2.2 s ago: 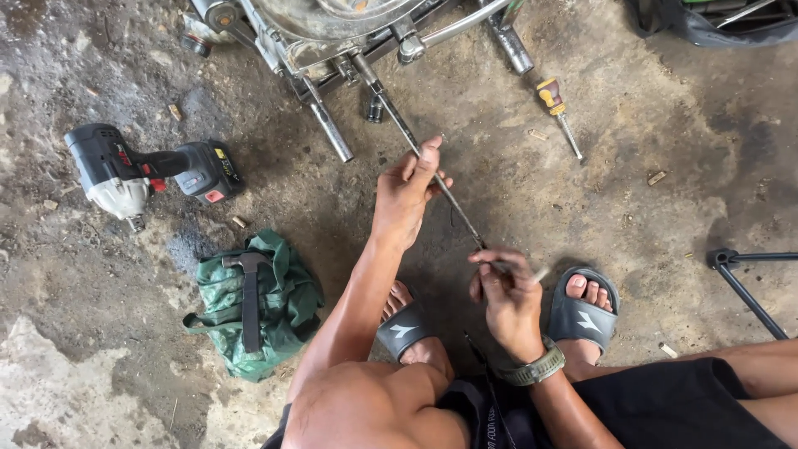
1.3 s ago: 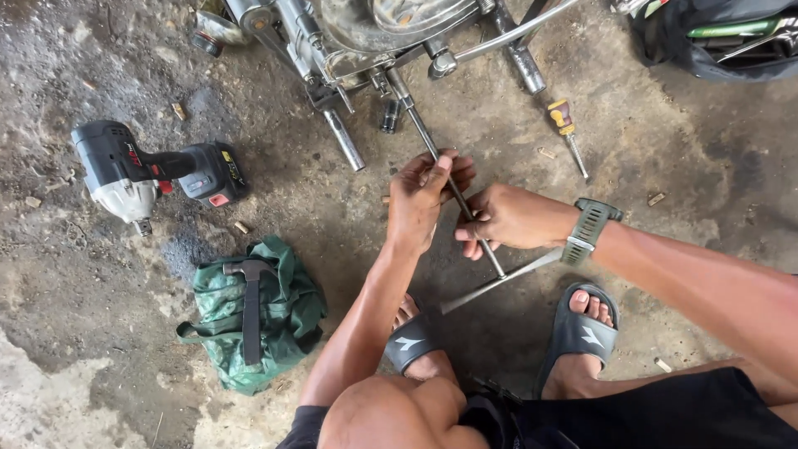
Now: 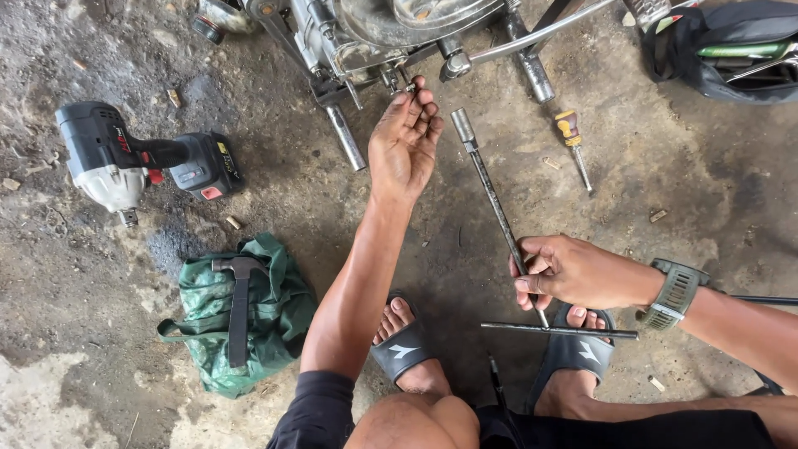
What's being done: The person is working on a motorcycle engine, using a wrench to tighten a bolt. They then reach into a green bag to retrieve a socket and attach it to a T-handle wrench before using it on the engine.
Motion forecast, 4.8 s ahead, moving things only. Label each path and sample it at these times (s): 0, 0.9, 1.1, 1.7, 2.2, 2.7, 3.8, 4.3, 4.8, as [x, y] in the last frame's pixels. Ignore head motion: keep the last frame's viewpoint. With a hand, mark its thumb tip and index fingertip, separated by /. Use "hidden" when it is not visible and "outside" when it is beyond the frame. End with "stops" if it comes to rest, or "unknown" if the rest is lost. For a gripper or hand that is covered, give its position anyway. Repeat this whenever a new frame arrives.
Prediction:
T-handle socket wrench: [503, 222] [504, 217] [505, 220] [506, 216] [490, 198] [495, 195] [502, 201] [509, 200] [469, 188]
small metal nut: [410, 87] [411, 85] [411, 88] [412, 89] [416, 95] hidden [417, 91] [429, 98] hidden
left hand: [406, 98]/[420, 83] [409, 94]/[420, 88] [406, 97]/[423, 83] [406, 98]/[422, 91] [414, 110]/[413, 101] [412, 114]/[422, 134] [417, 107]/[417, 91] [415, 121]/[423, 115] [431, 109]/[422, 110]
right hand: [515, 285]/[516, 285] [517, 282]/[523, 284] [516, 284]/[526, 287] [516, 277]/[526, 283] [499, 255]/[503, 262] [497, 250]/[500, 256] [508, 260]/[512, 266] [514, 261]/[519, 267] [491, 253]/[502, 258]

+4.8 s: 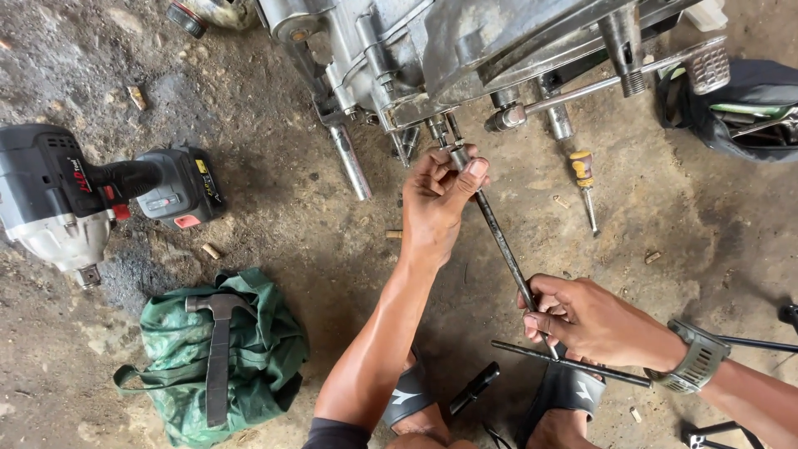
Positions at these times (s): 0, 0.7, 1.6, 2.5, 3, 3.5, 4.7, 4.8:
T-handle socket wrench: [507, 254] [503, 258] [507, 263] [512, 269] [523, 277] [542, 302] [521, 285] [494, 275]
left hand: [479, 170]/[464, 166] [471, 161]/[472, 156] [463, 170]/[470, 137] [457, 164]/[469, 131] [452, 158]/[471, 128] [438, 185]/[460, 181] [363, 204]/[374, 199] [323, 196]/[336, 191]
right hand: [523, 320]/[533, 325] [516, 322]/[524, 329] [521, 325]/[537, 322] [525, 318]/[521, 324] [529, 326]/[539, 331] [549, 335]/[561, 339] [530, 280]/[524, 281] [508, 260]/[500, 262]

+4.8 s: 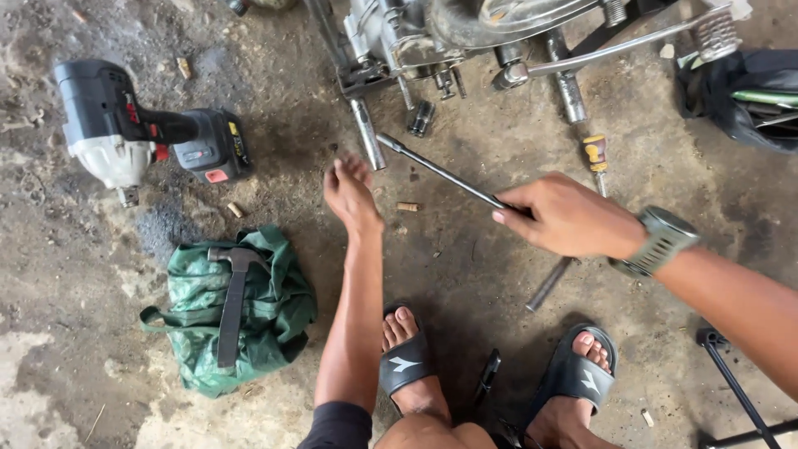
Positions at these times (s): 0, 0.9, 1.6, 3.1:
T-handle socket wrench: [480, 195] [453, 235] [613, 262] outside
left hand: [340, 159]/[353, 157] [366, 162]/[367, 152] [484, 210]/[491, 204] outside
right hand: [509, 222]/[502, 226] [499, 256]/[497, 258] [595, 272]/[605, 273] outside

